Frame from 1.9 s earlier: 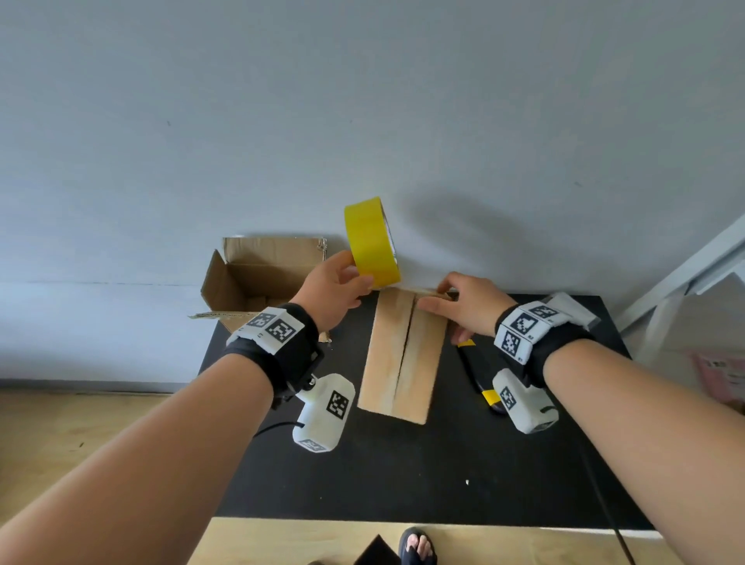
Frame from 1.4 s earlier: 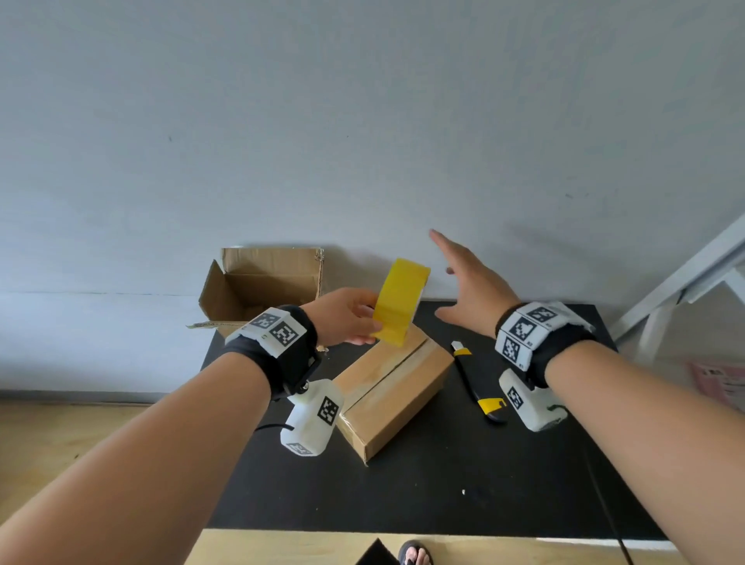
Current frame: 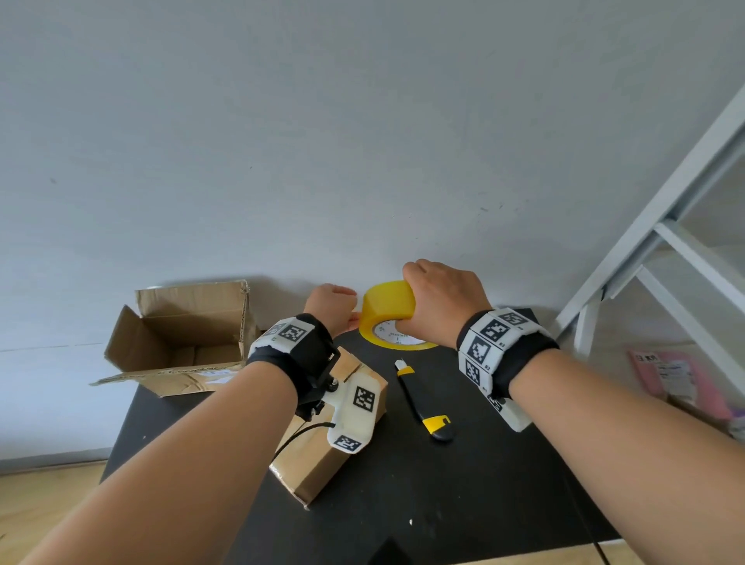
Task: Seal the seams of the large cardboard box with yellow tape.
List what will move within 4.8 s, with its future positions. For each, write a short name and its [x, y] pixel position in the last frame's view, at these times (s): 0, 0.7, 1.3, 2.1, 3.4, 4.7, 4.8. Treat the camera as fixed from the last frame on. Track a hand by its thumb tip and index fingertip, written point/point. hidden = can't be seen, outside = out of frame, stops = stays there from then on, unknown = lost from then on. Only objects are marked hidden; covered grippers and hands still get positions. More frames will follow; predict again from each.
yellow tape roll: [393, 316] [387, 306] [383, 317] [379, 320] [441, 375] [434, 424] [434, 424]
left hand: [350, 307]/[357, 295] [357, 300]/[357, 299] [353, 313]/[357, 314] [355, 314]/[356, 312] [332, 317]/[330, 316] [347, 338]/[339, 343] [347, 338]/[340, 344]
right hand: [392, 319]/[410, 287] [378, 303]/[402, 271] [392, 316]/[401, 291] [377, 328]/[393, 295] [412, 375]/[409, 342] [397, 413]/[389, 377] [398, 413]/[389, 378]

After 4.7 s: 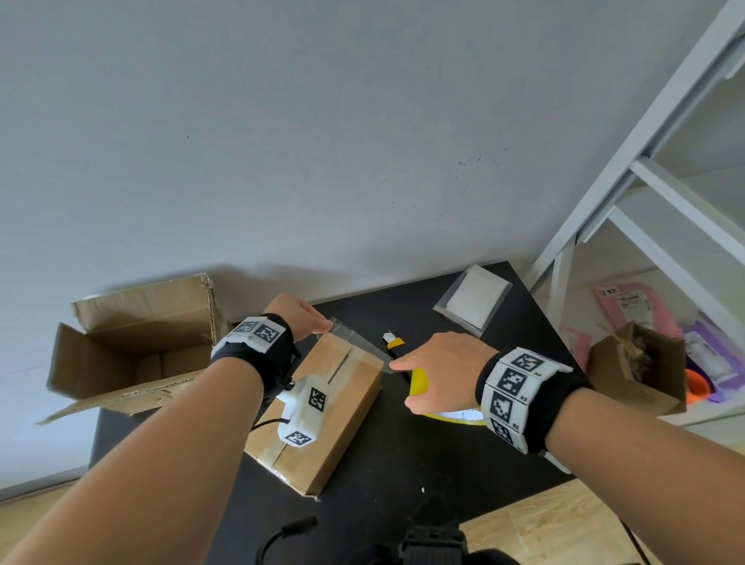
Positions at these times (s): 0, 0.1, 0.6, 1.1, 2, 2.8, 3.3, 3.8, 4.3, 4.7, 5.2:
yellow tape roll: [440, 398] [440, 399] [437, 402] [435, 401] [431, 401] [394, 374] [378, 364] [384, 356] [410, 344] [401, 348] [389, 340]
closed cardboard box: [320, 414] [320, 414] [320, 414] [320, 414] [321, 429] [319, 446] [319, 453] [324, 458] stops
left hand: [332, 321]/[325, 328] [333, 321]/[326, 328] [331, 326]/[317, 327] [333, 325]/[337, 329] [376, 367]/[382, 370] [343, 365]/[352, 360] [331, 370]/[342, 359] [338, 369]/[336, 364] [334, 372]/[338, 370] [329, 374]/[338, 384] [329, 370]/[325, 373]
right hand: [401, 395]/[385, 356] [402, 394]/[385, 358] [397, 397]/[382, 360] [398, 398]/[381, 360] [399, 397]/[380, 366] [379, 388]/[380, 357] [374, 378]/[366, 348] [381, 375]/[375, 346] [412, 353]/[408, 331] [400, 360]/[399, 335] [383, 354]/[385, 323]

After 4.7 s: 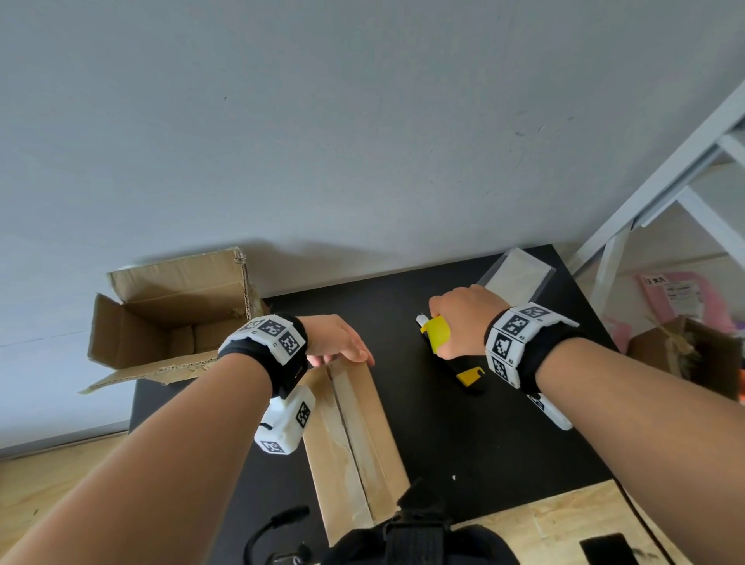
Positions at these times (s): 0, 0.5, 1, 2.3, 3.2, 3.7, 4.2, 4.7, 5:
yellow tape roll: [439, 334] [427, 325] [425, 293] [398, 302] [302, 319] [275, 339] [261, 324] [257, 312] [263, 318]
closed cardboard box: [354, 445] [355, 443] [366, 418] [356, 429] stops
left hand: [363, 357]/[373, 368] [364, 354]/[359, 355] [350, 376]/[349, 361] [381, 313]/[362, 299] [305, 309]/[271, 306] [286, 324]/[240, 317] [268, 306]/[227, 307] [255, 307]/[242, 290] [265, 314]/[242, 300]
right hand: [437, 346]/[437, 321] [421, 339]/[422, 307] [430, 315]/[434, 291] [401, 273]/[388, 260] [308, 295]/[292, 288] [283, 313]/[277, 307] [273, 289]/[262, 289] [266, 289]/[250, 285] [274, 286]/[260, 291]

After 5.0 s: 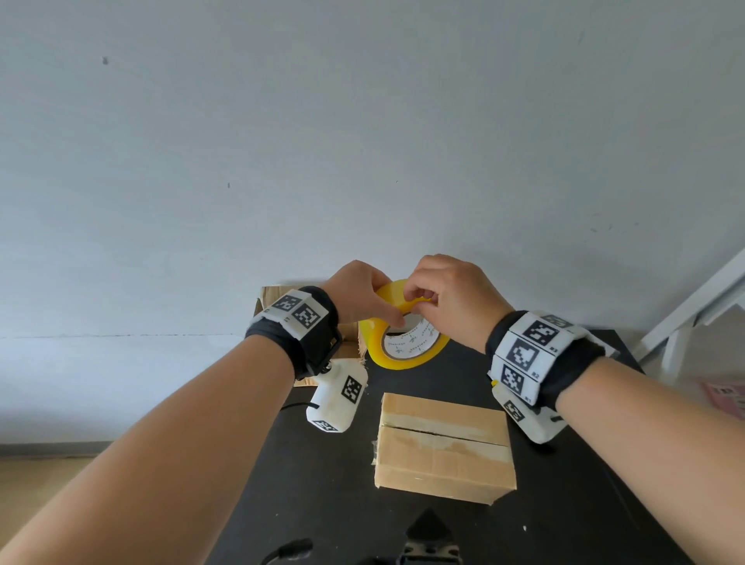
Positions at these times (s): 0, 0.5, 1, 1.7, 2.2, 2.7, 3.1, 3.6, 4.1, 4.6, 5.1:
yellow tape roll: [404, 326] [405, 322] [402, 332] [395, 328] [390, 334] [387, 344] [389, 342] [405, 356] [412, 349] [457, 330] [473, 328]
left hand: [406, 323]/[386, 312] [406, 315]/[387, 308] [405, 322]/[383, 311] [398, 318]/[376, 307] [392, 323]/[369, 311] [394, 337]/[373, 326] [396, 340]/[386, 314] [401, 354]/[402, 327] [403, 343]/[414, 308] [429, 319]/[432, 294] [438, 298]/[448, 300]
right hand: [418, 304]/[411, 304] [414, 301]/[403, 297] [408, 306]/[406, 305] [400, 302]/[399, 302] [395, 306]/[386, 299] [396, 311]/[397, 317] [397, 327]/[400, 329] [406, 339]/[408, 338] [438, 295]/[444, 299] [449, 340]/[466, 323] [463, 334]/[484, 319]

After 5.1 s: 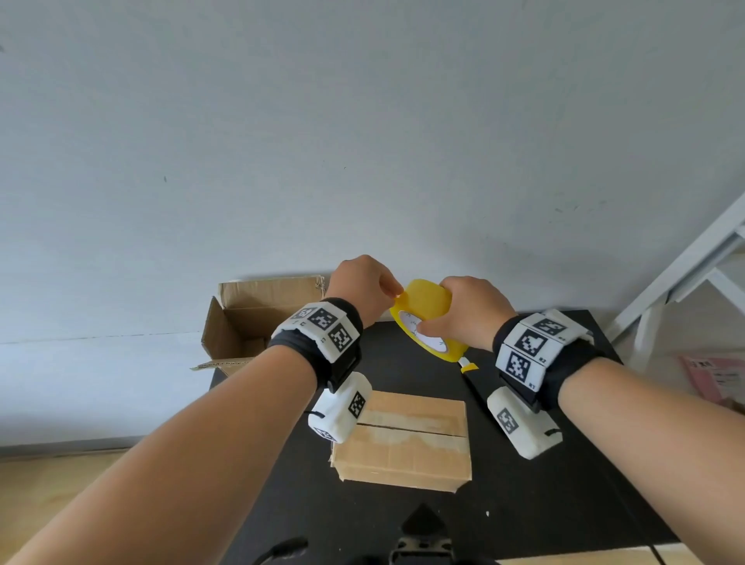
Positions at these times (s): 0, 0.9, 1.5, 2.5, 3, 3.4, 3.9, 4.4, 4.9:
yellow tape roll: [427, 319] [420, 335] [418, 308] [407, 310] [407, 302] [411, 302] [407, 299] [377, 308] [375, 303]
left hand: [390, 290]/[402, 291] [407, 305]/[397, 302] [395, 282]/[389, 284] [389, 286]/[384, 289] [386, 275]/[382, 282] [390, 266]/[387, 271] [393, 260]/[389, 265] [376, 249]/[373, 251] [354, 238]/[352, 243]
right hand: [416, 326]/[439, 309] [413, 346]/[416, 299] [406, 327]/[420, 288] [390, 335]/[411, 295] [388, 326]/[413, 302] [387, 327]/[418, 303] [380, 316]/[415, 295] [387, 337]/[412, 292] [402, 440]/[429, 407]

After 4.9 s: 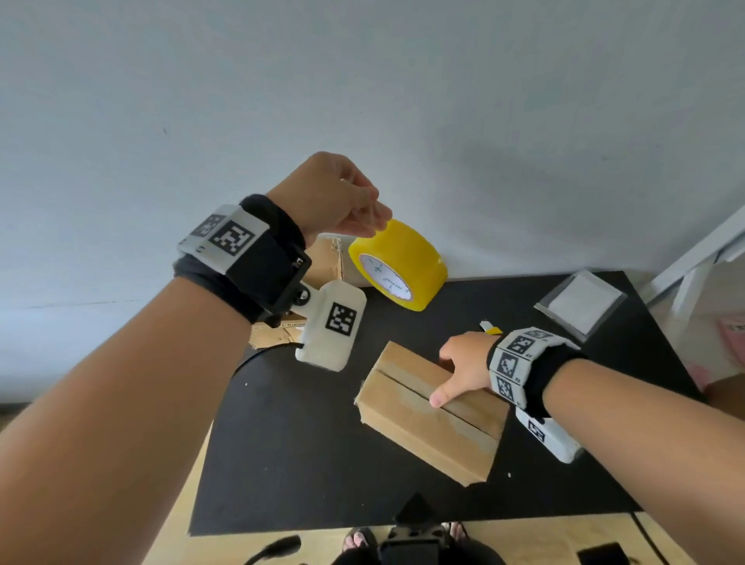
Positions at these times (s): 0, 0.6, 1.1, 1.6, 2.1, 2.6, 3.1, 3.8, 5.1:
yellow tape roll: [398, 264] [396, 265] [393, 270] [384, 268] [374, 264] [371, 271] [327, 275] [322, 275] [436, 297]
closed cardboard box: [433, 411] [436, 419] [433, 421] [404, 387] [385, 394] [356, 407] [354, 418] [416, 429] [444, 428]
left hand: [375, 192]/[372, 198] [383, 194]/[381, 202] [379, 202]/[378, 207] [368, 199]/[368, 205] [357, 201]/[358, 206] [352, 209]/[353, 213] [310, 208]/[310, 214] [304, 209]/[301, 214] [376, 279]/[371, 282]
right hand: [425, 405]/[452, 372] [427, 379]/[412, 335] [425, 395]/[413, 330] [435, 376]/[462, 346] [436, 353]/[451, 362] [403, 374]/[402, 350] [355, 453]/[331, 370] [379, 382]/[386, 362] [454, 298]/[464, 272]

